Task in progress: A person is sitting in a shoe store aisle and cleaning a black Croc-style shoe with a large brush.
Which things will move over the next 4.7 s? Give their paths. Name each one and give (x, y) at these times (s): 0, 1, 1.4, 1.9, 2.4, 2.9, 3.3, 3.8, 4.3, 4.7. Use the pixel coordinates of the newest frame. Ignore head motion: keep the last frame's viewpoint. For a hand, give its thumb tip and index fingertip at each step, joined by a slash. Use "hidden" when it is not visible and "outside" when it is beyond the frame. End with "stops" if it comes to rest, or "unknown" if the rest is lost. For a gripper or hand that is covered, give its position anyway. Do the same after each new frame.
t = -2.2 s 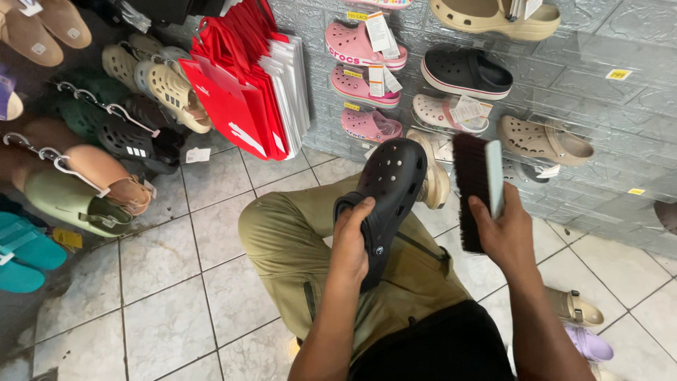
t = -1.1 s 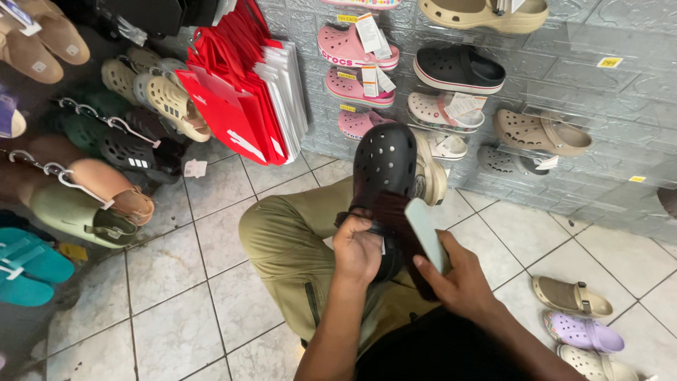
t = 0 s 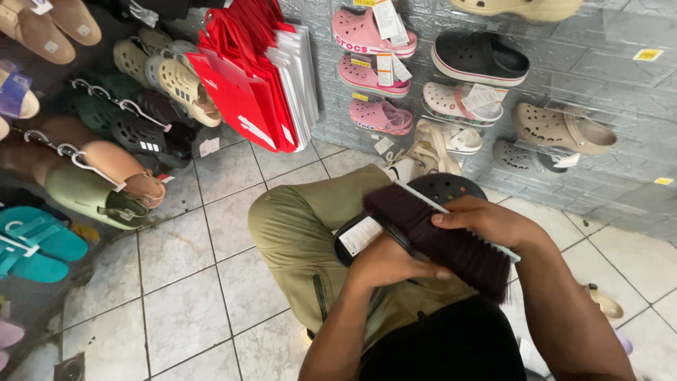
black Croc-style clog: (413, 212) (406, 205) (385, 205) (393, 199) (386, 195) (382, 185) (396, 175) (434, 184) (393, 183) (425, 186)
large brush with dark bristles: (442, 239) (451, 234) (437, 213) (469, 247) (428, 229) (468, 239) (426, 237) (433, 242) (441, 237) (423, 212)
left hand: (452, 277)/(443, 215) (420, 255)/(438, 223) (420, 254)/(436, 219) (406, 254)/(418, 218) (420, 229)/(423, 215) (393, 213)/(395, 193) (355, 192)/(387, 182) (375, 212)/(416, 193) (344, 199)/(387, 200) (394, 210)/(429, 193)
right hand: (436, 222)/(429, 235) (449, 222)/(446, 234) (439, 198)/(427, 209) (468, 244)/(455, 243) (427, 224)/(413, 228) (475, 248)/(465, 241) (431, 267)/(442, 252) (427, 241)/(418, 239) (453, 266)/(460, 250) (431, 240)/(439, 224)

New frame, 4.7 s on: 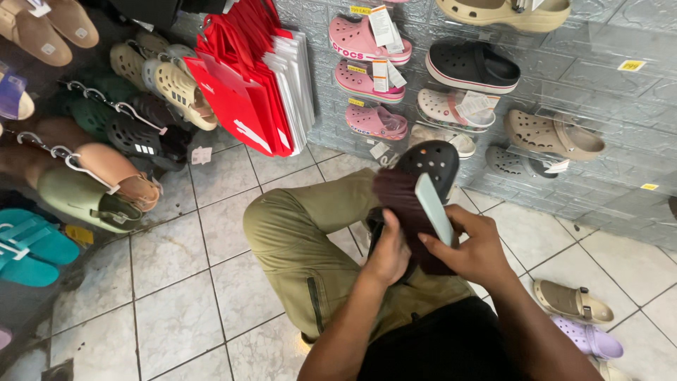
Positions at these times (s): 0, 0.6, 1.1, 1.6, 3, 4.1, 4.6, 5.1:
black Croc-style clog: (419, 190) (414, 200) (406, 205) (404, 215) (412, 198) (419, 204) (411, 214) (406, 218)
large brush with dark bristles: (418, 217) (454, 235) (465, 186) (405, 186) (487, 219) (498, 210) (489, 217) (476, 218)
left hand: (389, 215)/(423, 198) (445, 257)/(450, 243) (427, 240)/(434, 226) (443, 258)/(449, 239) (420, 250)/(444, 226) (388, 223)/(383, 224) (420, 235)/(418, 231) (413, 230)/(414, 229)
right hand: (426, 244)/(434, 228) (467, 261)/(471, 240) (456, 207)/(472, 188) (423, 206)/(417, 175) (482, 233)/(479, 221) (489, 224)/(491, 209) (480, 227)/(480, 215) (468, 230)/(466, 216)

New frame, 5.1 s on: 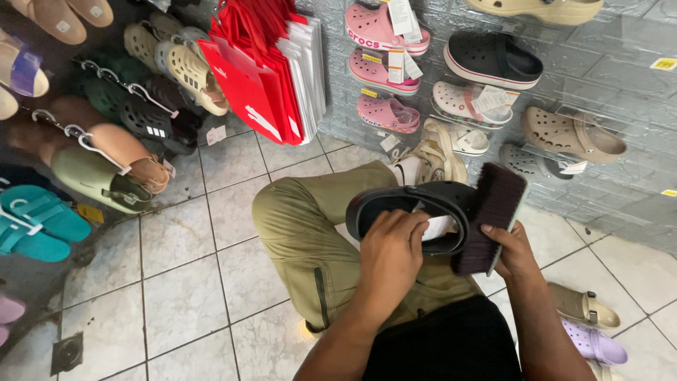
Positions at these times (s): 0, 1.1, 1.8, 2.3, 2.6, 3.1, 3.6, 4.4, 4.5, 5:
large brush with dark bristles: (491, 219) (487, 221) (483, 221) (483, 219) (484, 216) (482, 215) (479, 213) (483, 205) (480, 207) (475, 210)
left hand: (427, 229)/(429, 227) (425, 222)/(427, 222) (421, 222)/(424, 222) (430, 230)/(433, 221) (423, 230)/(429, 213) (439, 267)/(429, 229) (447, 266)/(434, 234) (420, 218)/(427, 214) (421, 219)/(428, 216) (419, 219)/(408, 222)
right hand: (482, 230)/(481, 216) (478, 232)/(475, 219) (475, 232)/(473, 219) (474, 230)/(473, 217) (476, 228)/(476, 216) (476, 226)/(477, 208) (472, 226)/(474, 209) (473, 218)/(476, 201) (471, 218)/(475, 201) (465, 222)/(467, 206)

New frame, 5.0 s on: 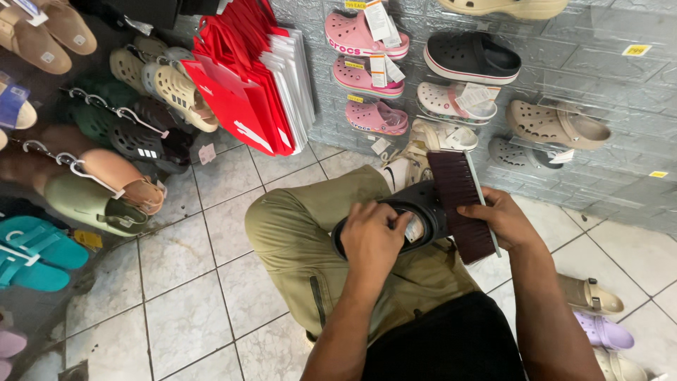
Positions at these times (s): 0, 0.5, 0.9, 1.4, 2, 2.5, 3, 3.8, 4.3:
black Croc-style clog: (404, 219) (405, 218) (394, 237) (401, 211) (393, 207) (393, 202) (374, 199) stops
large brush with dark bristles: (464, 205) (469, 204) (449, 216) (510, 164) (420, 254) (443, 223) (407, 244) (410, 245) (428, 241)
left hand: (408, 219)/(398, 223) (385, 236)/(375, 227) (403, 249)/(393, 199) (382, 206)/(384, 187) (375, 202)/(384, 205) (386, 198)/(379, 196) (352, 199)/(391, 208) (379, 221)/(399, 215) (365, 202)/(373, 215)
right hand: (455, 218)/(456, 202) (461, 216)/(463, 199) (444, 230)/(444, 213) (495, 172)/(501, 161) (434, 276)/(438, 266) (438, 231)/(439, 218) (420, 267)/(424, 244) (430, 265)/(427, 236) (441, 255)/(445, 219)

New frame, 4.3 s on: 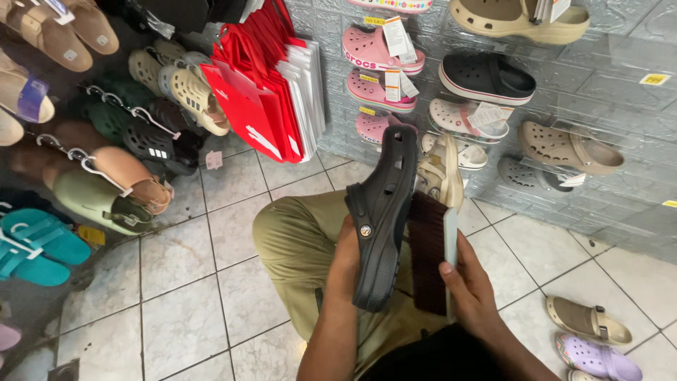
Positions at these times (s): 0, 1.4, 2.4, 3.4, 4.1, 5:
large brush with dark bristles: (434, 255) (416, 280) (432, 258) (411, 288) (420, 277) (425, 255)
left hand: (372, 213)/(379, 226) (373, 215)/(381, 211) (374, 215)/(378, 213) (382, 214)/(400, 215) (388, 218)/(397, 221) (378, 194)/(413, 191)
right hand: (446, 270)/(452, 233) (445, 312)/(430, 271) (440, 289)/(449, 249) (424, 316)/(430, 279) (431, 305)/(435, 267) (436, 284)/(445, 248)

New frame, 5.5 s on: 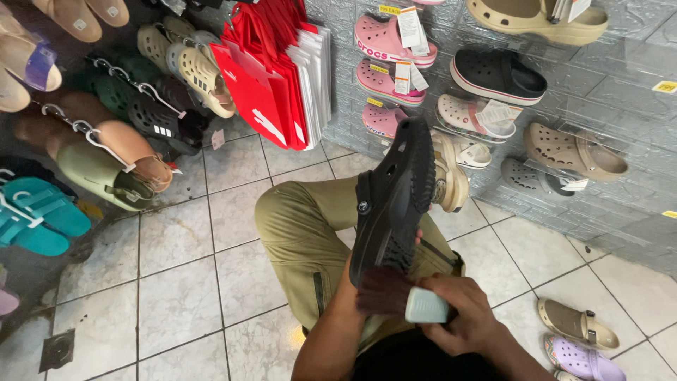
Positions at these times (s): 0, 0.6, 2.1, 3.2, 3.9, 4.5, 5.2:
large brush with dark bristles: (404, 298) (423, 265) (415, 265) (417, 252) (407, 270) (412, 258) (474, 200)
left hand: (395, 211)/(434, 212) (382, 203)/(412, 200) (374, 199)/(426, 213) (371, 199)/(413, 192) (365, 194)/(427, 202) (358, 203)/(405, 190) (354, 195)/(362, 180)
right hand: (428, 322)/(428, 289) (433, 297)/(439, 273) (425, 292)/(424, 276) (428, 283)/(434, 267) (419, 302)/(424, 287) (422, 285)/(421, 274) (464, 212)/(473, 209)

